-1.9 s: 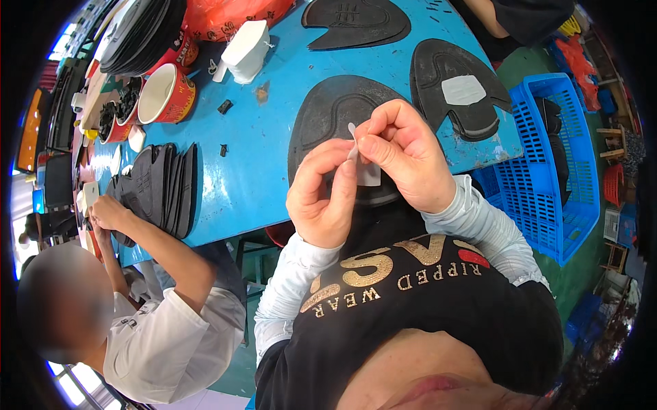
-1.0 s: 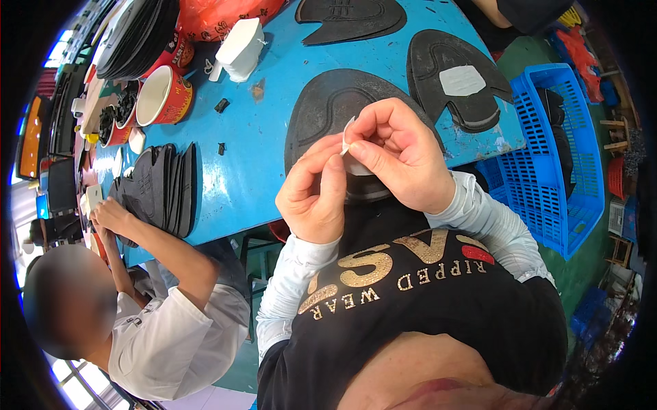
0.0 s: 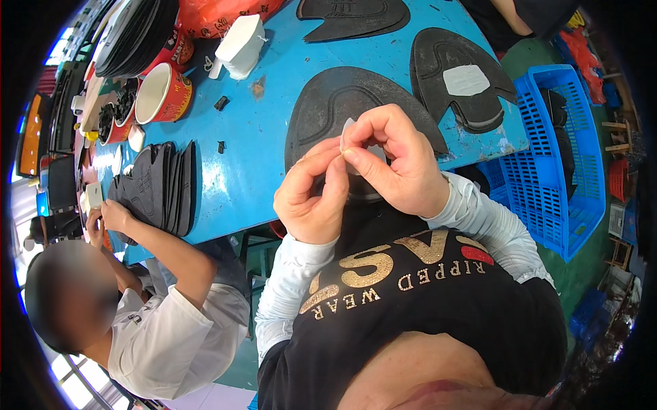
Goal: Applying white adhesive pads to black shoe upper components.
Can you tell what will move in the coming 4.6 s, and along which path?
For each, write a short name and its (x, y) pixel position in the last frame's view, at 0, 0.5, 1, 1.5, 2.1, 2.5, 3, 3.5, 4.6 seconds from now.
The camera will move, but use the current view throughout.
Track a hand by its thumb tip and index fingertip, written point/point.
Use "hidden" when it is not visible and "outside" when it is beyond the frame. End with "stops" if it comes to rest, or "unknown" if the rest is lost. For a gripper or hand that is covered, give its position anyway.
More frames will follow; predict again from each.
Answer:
white adhesive pad: (346, 136) (348, 134) (346, 144) (346, 144) (349, 137) (353, 151) (347, 140) (398, 115) (363, 139)
left hand: (338, 162)/(339, 153) (341, 162)/(340, 150) (334, 161)/(335, 154) (339, 159)/(338, 153) (340, 163)/(335, 155) (339, 166)/(338, 161) (335, 168)/(337, 161) (281, 182)/(278, 155) (342, 147)/(332, 135)
right hand: (349, 155)/(356, 137) (351, 155)/(359, 134) (351, 158)/(357, 134) (351, 150)/(359, 131) (354, 151)/(366, 135) (360, 147)/(372, 132) (352, 159)/(352, 151) (420, 116)/(411, 114) (380, 126)/(396, 123)

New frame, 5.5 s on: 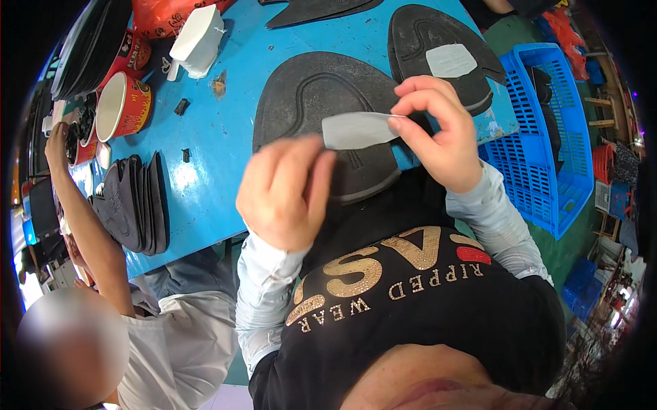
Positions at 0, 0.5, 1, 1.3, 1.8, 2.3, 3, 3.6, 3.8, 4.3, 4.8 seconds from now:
white adhesive pad: (358, 130) (343, 161) (342, 136) (336, 133) (334, 130) (341, 131) (342, 130) (453, 59) stops
black shoe upper: (326, 107) (326, 107) (326, 107) (326, 107) (326, 107) (326, 107) (326, 108) (434, 50) stops
left hand: (333, 169)/(318, 135) (328, 177)/(326, 149) (311, 143)/(300, 130) (296, 140)/(286, 118) (331, 191)/(316, 144) (305, 189)/(303, 160) (252, 246)/(256, 249) (252, 200)/(246, 203) (252, 196)/(247, 200) (257, 205)/(252, 209) (244, 216)/(238, 218)
right hand: (396, 125)/(400, 112) (378, 142)/(382, 106) (362, 115)/(376, 113) (367, 108)/(376, 94) (369, 205)/(353, 128) (387, 131)/(397, 89) (395, 120)/(405, 106) (483, 20)/outside (408, 23)/(398, 6) (419, 15)/outside (470, 24)/(447, 9)

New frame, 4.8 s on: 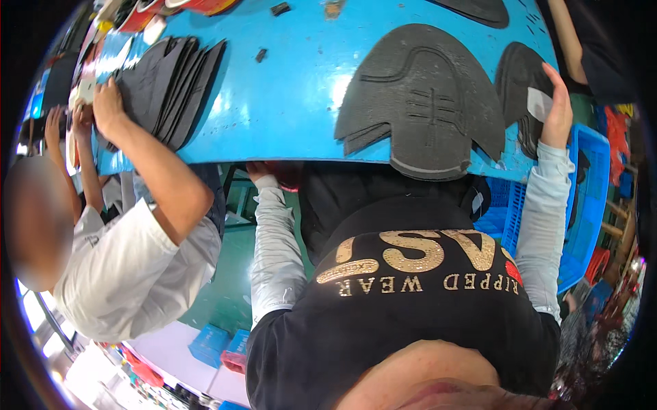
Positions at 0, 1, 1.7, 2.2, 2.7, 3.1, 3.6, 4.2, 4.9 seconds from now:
white adhesive pad: hidden outside (450, 122) (475, 101) (459, 113) (463, 108) (462, 105) (449, 119) (455, 127)
translucent backing film: hidden hidden hidden hidden hidden hidden hidden (435, 112) (453, 103)
left hand: (261, 154)/(253, 154) outside (414, 102)/(413, 102) (445, 146)/(457, 101) (452, 142)/(455, 105) (442, 131)/(454, 104) (439, 124)/(448, 105) (415, 101)/(421, 98) (434, 127)/(440, 114)
right hand: (564, 89)/(550, 66) (540, 83)/(534, 68) (523, 125)/(523, 97) (496, 126)/(523, 108) (477, 115)/(478, 98) (470, 121)/(482, 99) (461, 120)/(477, 110) (472, 131)/(490, 119) (468, 142)/(459, 125)

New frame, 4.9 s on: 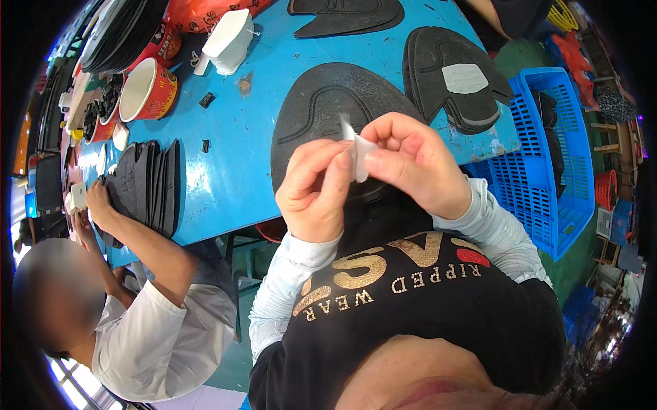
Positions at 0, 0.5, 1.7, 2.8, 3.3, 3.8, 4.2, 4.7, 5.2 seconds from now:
white adhesive pad: (358, 153) (410, 80) (351, 136) (343, 145) (346, 165) (463, 90) stops
black shoe upper: (331, 110) (331, 110) (331, 110) (331, 110) (365, 159) (453, 77) stops
white adhesive pad: hidden hidden hidden hidden hidden (313, 193) (328, 176) (335, 170) (363, 172)
translucent backing film: (348, 133) (233, 156) hidden hidden hidden hidden hidden hidden hidden
left hand: (343, 160)/(343, 147) (199, 178)/(201, 164) (318, 181)/(347, 148) (301, 193)/(321, 156) (276, 197)/(285, 163) (283, 188)/(284, 157) (299, 175)/(298, 146) (297, 162)/(287, 146) (366, 184)/(362, 153)
right hand: (368, 162)/(361, 149) (418, 98)/(415, 91) (384, 145)/(374, 127) (380, 138)/(398, 90) (400, 147)/(405, 127) (492, 72)/(492, 61) (488, 62)/(497, 47) (374, 174)/(373, 150) (370, 163)/(379, 148)

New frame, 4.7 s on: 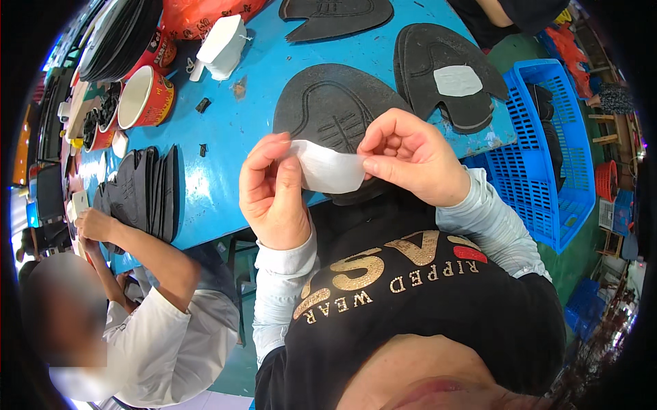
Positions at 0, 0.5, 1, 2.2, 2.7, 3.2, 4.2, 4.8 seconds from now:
white adhesive pad: (328, 168) (357, 169) (355, 161) hidden (336, 177) (337, 157) (355, 142) (320, 120)
left hand: (291, 162)/(280, 146) (360, 181)/(355, 150) (353, 174)/(351, 146) (336, 171)/(342, 157) (311, 163)/(321, 154) (307, 172)/(309, 172) (245, 173)/(257, 168) (256, 199)/(262, 174)
right hand: (368, 170)/(365, 146) (362, 159)/(371, 144) (362, 152)/(364, 137) (356, 155)/(366, 145) (345, 168)/(354, 152) (345, 174)/(355, 154) (391, 131)/(385, 130) (362, 125)/(356, 114)

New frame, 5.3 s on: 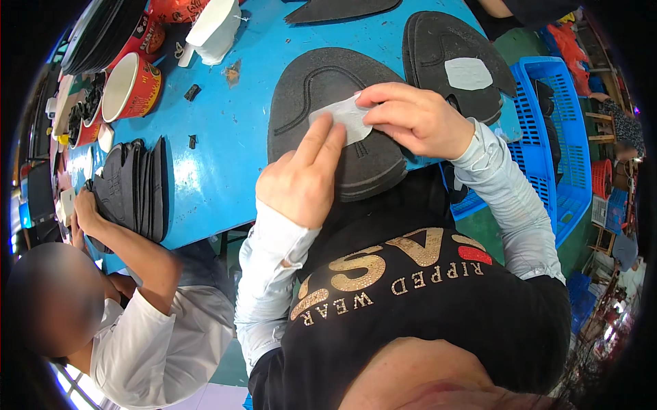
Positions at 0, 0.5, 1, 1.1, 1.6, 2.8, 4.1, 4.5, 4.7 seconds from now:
white adhesive pad: (343, 122) (334, 126) (343, 120) (342, 122) (330, 125) (468, 67) (473, 70) stops
black shoe upper: (331, 102) (331, 102) (331, 102) (331, 102) (331, 102) (456, 57) stops
white adhesive pad: hidden hidden hidden hidden hidden hidden (251, 116) (356, 187) (357, 162)
left hand: (321, 161)/(335, 130) (300, 164)/(313, 132) (302, 174)/(322, 137) (304, 175)/(322, 140) (294, 177)/(311, 146) (269, 216)/(266, 215) (256, 201)/(223, 177) (348, 182)/(344, 161) (339, 180)/(318, 165)
right hand: (380, 129)/(370, 119) (355, 172)/(355, 98) (386, 105)/(402, 61) (382, 106)/(399, 70) (334, 129)/(336, 69) (490, 53)/(489, 41) (234, 77)/(235, 76) (371, 156)/(366, 153) (378, 154)/(377, 157)

